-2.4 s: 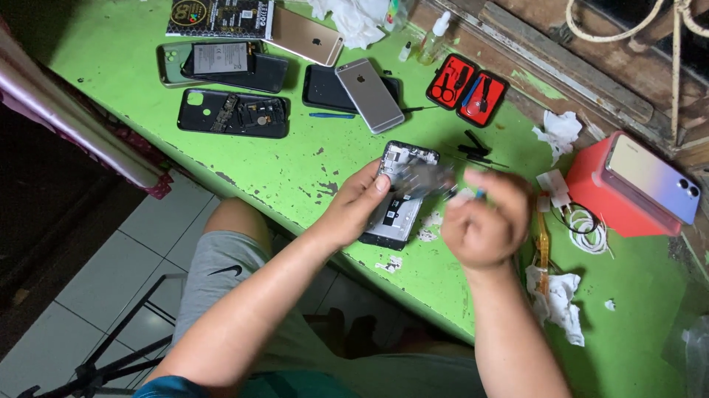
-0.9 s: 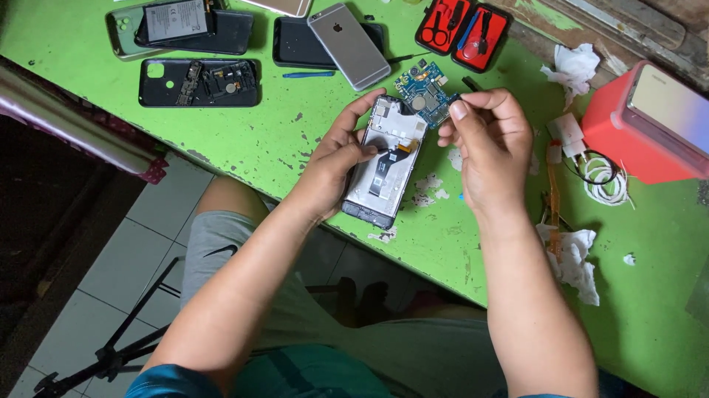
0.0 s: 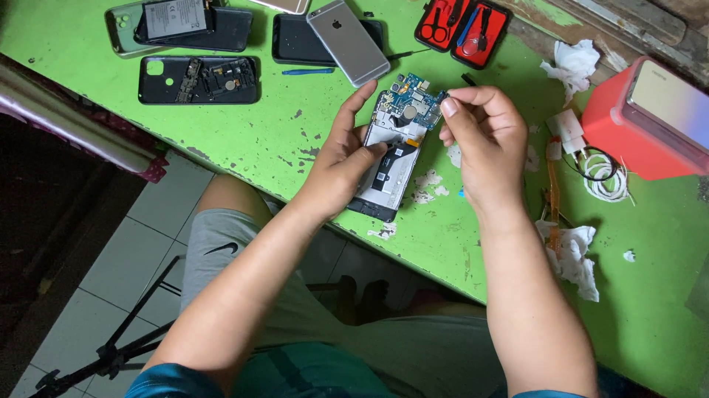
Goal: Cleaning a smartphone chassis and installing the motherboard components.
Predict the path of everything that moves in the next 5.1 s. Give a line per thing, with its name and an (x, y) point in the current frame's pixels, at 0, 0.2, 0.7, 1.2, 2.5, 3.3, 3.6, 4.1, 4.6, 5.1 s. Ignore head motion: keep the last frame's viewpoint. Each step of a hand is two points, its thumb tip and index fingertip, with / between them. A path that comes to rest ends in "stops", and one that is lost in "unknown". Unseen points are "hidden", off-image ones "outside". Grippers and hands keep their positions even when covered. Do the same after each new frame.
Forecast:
open smartphone chassis: (390, 158) (390, 158) (386, 158) (381, 166) (379, 190) stops
blue phone motherboard: (414, 102) (414, 102) (422, 102) (428, 97) (379, 158) (360, 140) (383, 166) (351, 160) (350, 161) (377, 165)
left hand: (384, 151)/(377, 84) (386, 150)/(379, 83) (387, 152)/(383, 89) (412, 182)/(389, 106) (396, 184)/(388, 126) (367, 177)/(336, 85) (376, 205)/(338, 96) (353, 197)/(358, 131) (344, 181)/(348, 165) (358, 185)/(331, 136)
right hand: (447, 104)/(451, 96) (447, 102)/(451, 95) (458, 104)/(464, 96) (455, 101)/(467, 87) (413, 168)/(412, 205) (413, 187)/(410, 174) (416, 191)/(413, 185) (386, 208)/(391, 204) (381, 205)/(384, 203) (388, 210)/(382, 211)

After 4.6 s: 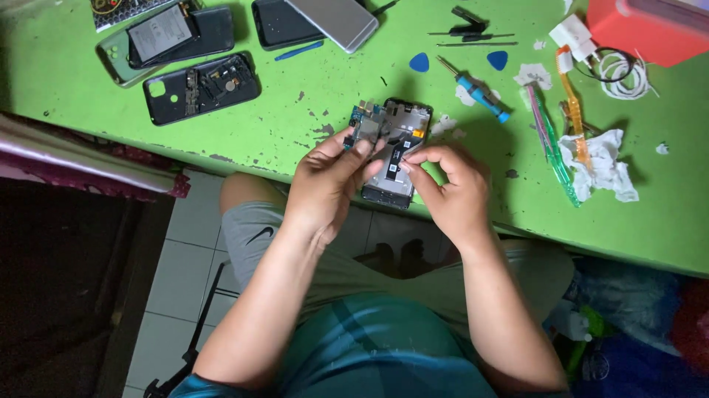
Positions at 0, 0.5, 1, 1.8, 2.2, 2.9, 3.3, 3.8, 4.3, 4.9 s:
blue phone motherboard: (366, 126) (392, 124) (367, 129) (371, 121) (373, 126) (379, 131) stops
left hand: (366, 147)/(364, 131) (380, 147)/(341, 108) (382, 155)/(358, 104) (376, 143)/(360, 98) (380, 149)/(363, 111) (393, 155)/(368, 108) (397, 157)/(369, 110) stops
right hand: (406, 160)/(409, 157) (414, 163)/(409, 165) (407, 161)/(419, 171) (411, 150)/(414, 149) (415, 150)/(413, 156) (412, 155)/(420, 163) stops

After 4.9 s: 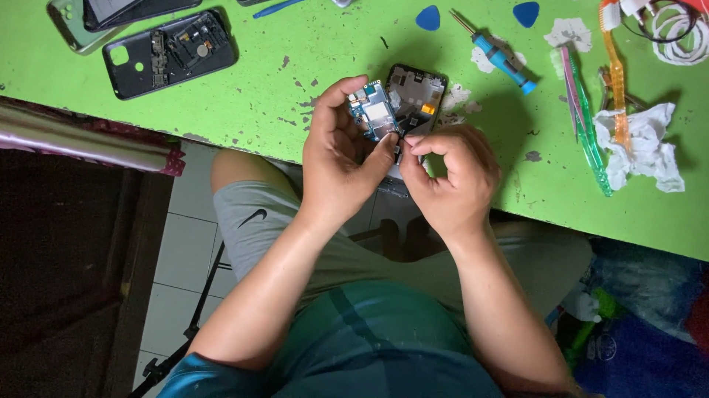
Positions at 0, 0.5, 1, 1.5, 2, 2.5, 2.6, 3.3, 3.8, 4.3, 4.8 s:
blue phone motherboard: (373, 112) (385, 116) (429, 102) (437, 87) (447, 81) (462, 80) (465, 85) (467, 93) (462, 97) stops
left hand: (394, 138)/(365, 84) (389, 141)/(383, 75) (412, 136)/(375, 34) (408, 120)/(355, 23) (417, 128)/(379, 60) (427, 135)/(431, 112) (422, 132)/(429, 120) (428, 126)/(425, 125) (427, 126)/(423, 128) stops
right hand: (409, 136)/(418, 149) (405, 125)/(426, 67) (436, 109)/(442, 104) (442, 96)/(448, 88) (450, 91)/(463, 84) (462, 88)/(472, 80) (463, 92)/(475, 81) (460, 96)/(473, 79) (454, 101)/(466, 89) (452, 102)/(464, 84) (449, 107)/(462, 91)

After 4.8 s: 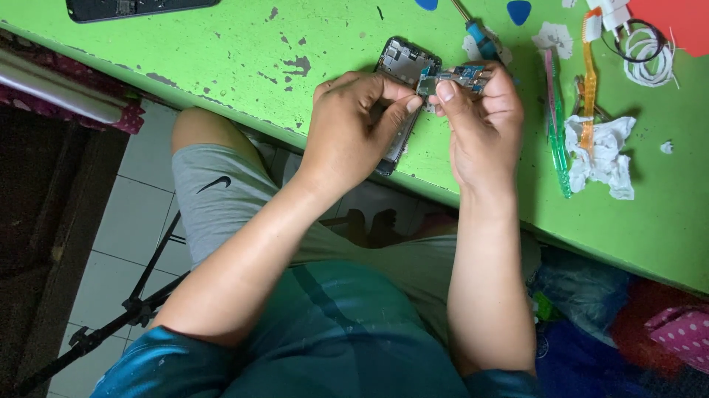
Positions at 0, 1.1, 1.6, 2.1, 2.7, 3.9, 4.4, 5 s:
left hand: (419, 100)/(412, 105) (413, 103)/(410, 108) (410, 104)/(413, 103) (413, 103)/(408, 100) (417, 102)/(413, 100) (419, 100)/(409, 57) (428, 110)/(420, 76) (426, 104)/(424, 83)

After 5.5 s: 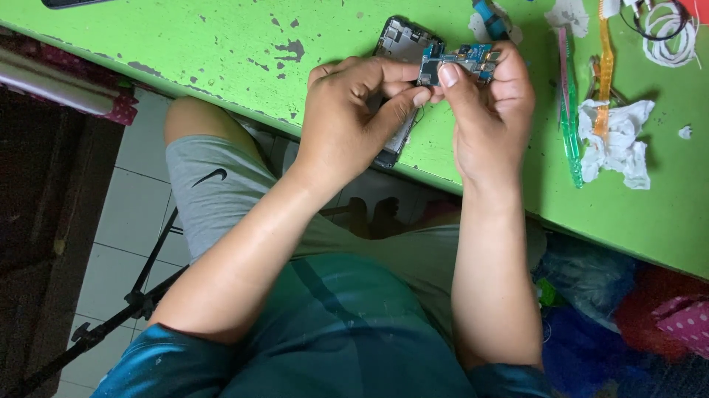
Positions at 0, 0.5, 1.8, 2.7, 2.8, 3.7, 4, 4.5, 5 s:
blue phone motherboard: (458, 64) (455, 73) (450, 75) (467, 63) (469, 62) (474, 60) (469, 60) (465, 63) (464, 63)
left hand: (428, 91)/(423, 79) (423, 89)/(414, 92) (418, 104)/(410, 96) (425, 85)/(426, 83) (427, 84)/(428, 84) (430, 84)/(426, 46) (436, 88)/(422, 16) (430, 87)/(413, 17) (430, 89)/(418, 23)
right hand: (445, 67)/(460, 52) (442, 77)/(459, 65) (430, 90)/(449, 70) (445, 71)/(466, 54) (447, 69)/(468, 52) (458, 64)/(472, 50) (454, 65)/(466, 54) (449, 68)/(466, 58) (447, 72)/(464, 57)

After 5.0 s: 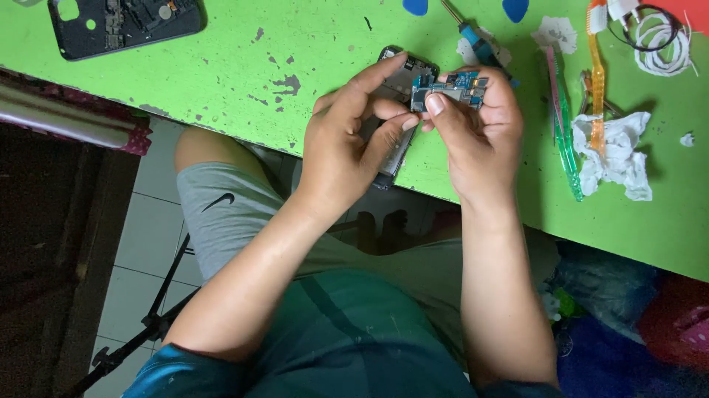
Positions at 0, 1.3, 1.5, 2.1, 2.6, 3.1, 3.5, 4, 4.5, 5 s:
blue phone motherboard: (449, 91) (445, 100) (444, 102) (445, 107) (444, 106) (439, 112) (440, 110) (439, 110) (446, 93) (443, 100)
left hand: (415, 118)/(398, 61) (410, 119)/(406, 90) (409, 118)/(407, 91) (409, 119)/(409, 113) (407, 123)/(405, 116) (403, 125)/(401, 118) (403, 123)/(402, 117) (401, 123)/(401, 118) (406, 111)/(403, 103) (400, 119)/(407, 111)
right hand: (433, 100)/(448, 84) (428, 108)/(434, 93) (430, 113)/(435, 100) (430, 113)/(436, 102) (428, 112)/(437, 98) (430, 122)/(440, 109) (428, 121)/(438, 108) (428, 120)/(437, 106) (409, 118)/(464, 52) (420, 124)/(437, 101)

